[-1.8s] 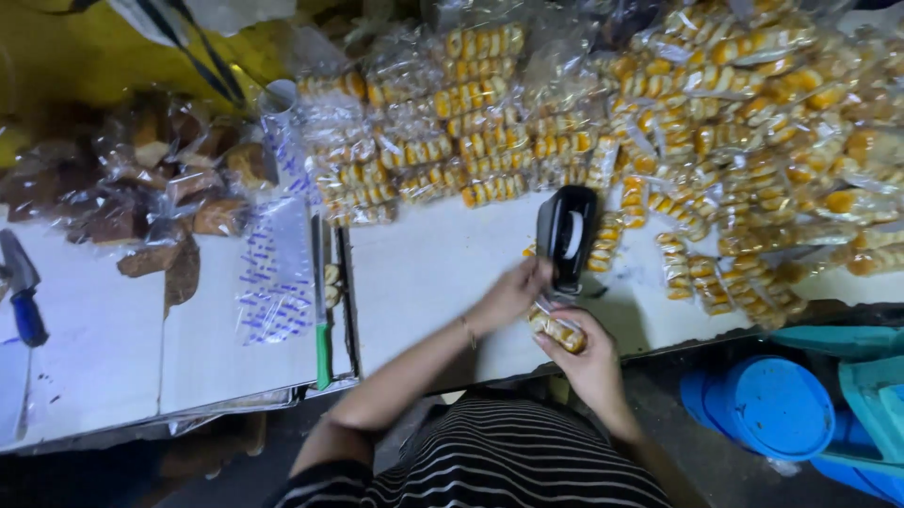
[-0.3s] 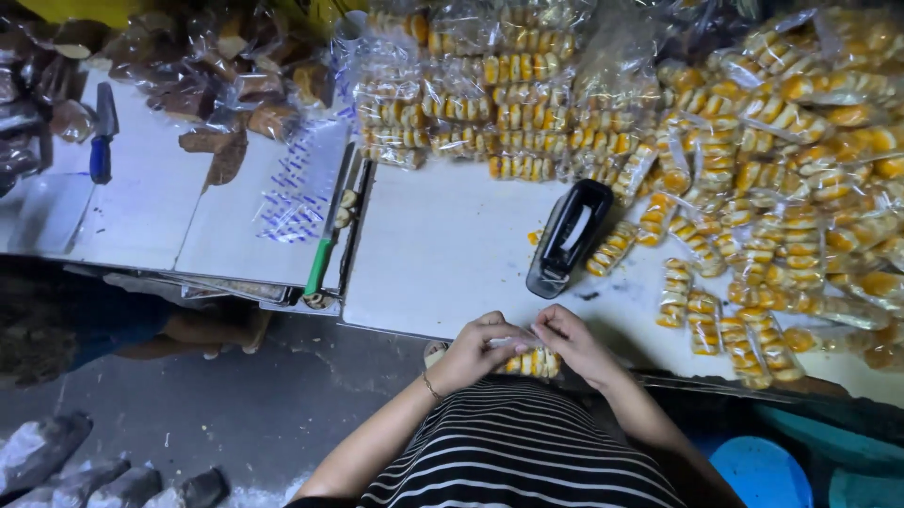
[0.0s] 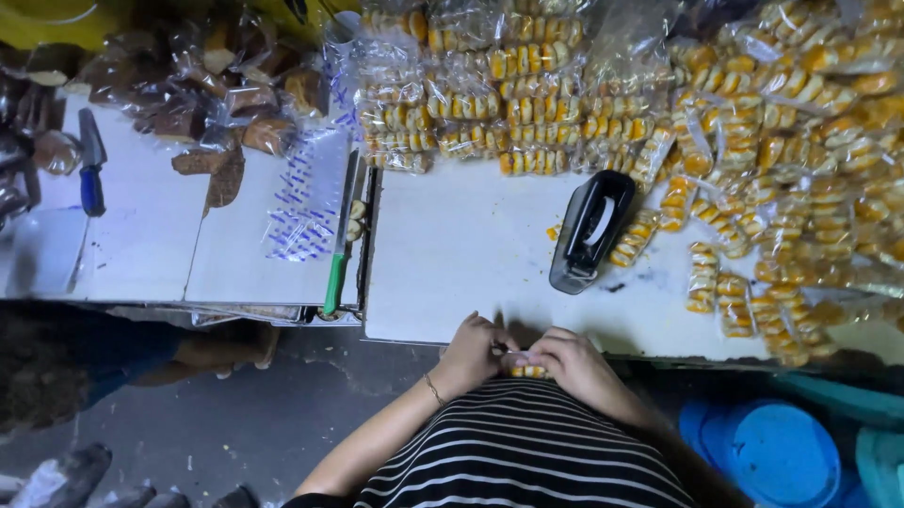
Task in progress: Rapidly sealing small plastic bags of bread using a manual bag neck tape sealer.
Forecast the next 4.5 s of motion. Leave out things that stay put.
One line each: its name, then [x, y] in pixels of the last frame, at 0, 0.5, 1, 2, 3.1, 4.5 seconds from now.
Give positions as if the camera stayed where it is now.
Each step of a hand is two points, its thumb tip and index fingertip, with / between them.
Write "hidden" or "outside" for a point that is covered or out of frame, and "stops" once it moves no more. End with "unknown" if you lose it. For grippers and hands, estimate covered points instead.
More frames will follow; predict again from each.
clear bag of small yellow breads: [525, 367] [519, 340] [570, 327] hidden hidden hidden
clear bag of small yellow breads: hidden hidden hidden [630, 288] [487, 365] [743, 267]
left hand: [523, 360]/[518, 350] [509, 314]/[514, 296] [561, 299]/[567, 288] [606, 248]/[602, 238] [490, 356]/[491, 349] [583, 175]/[575, 173]
right hand: [532, 355]/[530, 352] [586, 253]/[591, 261] [577, 310]/[580, 299] [636, 310]/[655, 275] [505, 356]/[502, 352] [717, 286]/[761, 260]

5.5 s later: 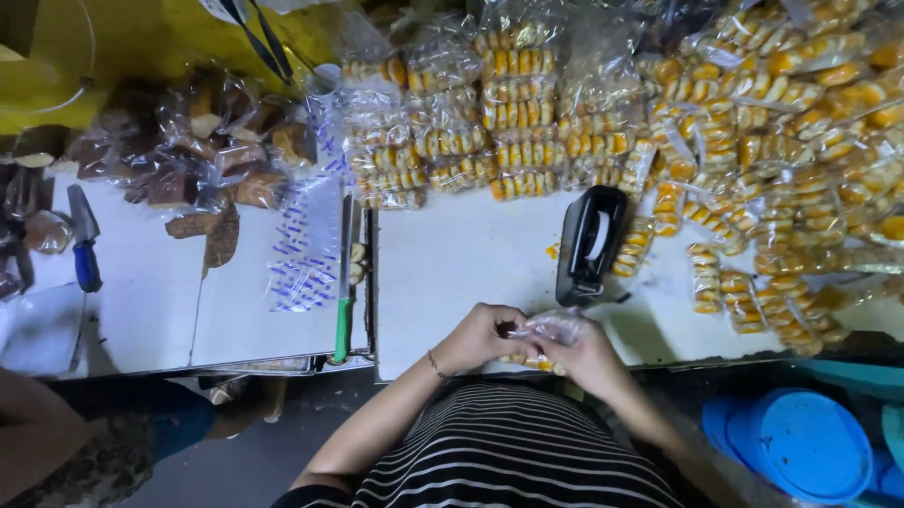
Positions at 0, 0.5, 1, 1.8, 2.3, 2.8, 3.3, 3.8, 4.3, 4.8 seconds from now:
clear bag of small yellow breads: [534, 350] [514, 374] [580, 382] [660, 348] hidden hidden hidden hidden hidden hidden
clear bag of small yellow breads: hidden hidden hidden hidden hidden [550, 335] [527, 372] [577, 396] [599, 381] [588, 344]
left hand: [535, 337]/[527, 339] [526, 373]/[526, 347] [561, 364]/[552, 355] [657, 343]/[650, 355] [564, 128]/[550, 121] [541, 301]/[540, 295] [523, 362]/[530, 353] [569, 380]/[564, 381] [578, 364]/[579, 344] [575, 326]/[580, 312]
right hand: [526, 338]/[531, 325] [533, 367]/[531, 348] [571, 349]/[585, 348] [652, 325]/[652, 302] [744, 216]/[814, 174] [541, 332]/[568, 278] [528, 346]/[529, 331] [576, 376]/[576, 377] [570, 274]/[573, 274] [589, 328]/[584, 323]

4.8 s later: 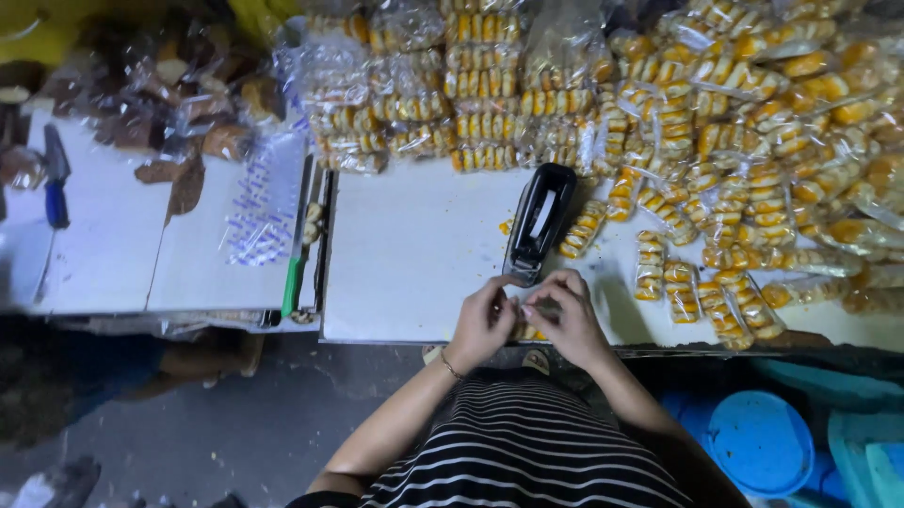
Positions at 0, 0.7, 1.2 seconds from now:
clear bag of small yellow breads: [552, 141] [541, 137] [505, 310]
left hand: [516, 307]/[523, 294] [533, 154]/[528, 155] [524, 292]/[523, 282]
right hand: [532, 311]/[529, 306] [618, 220]/[641, 199] [515, 317]/[513, 323]

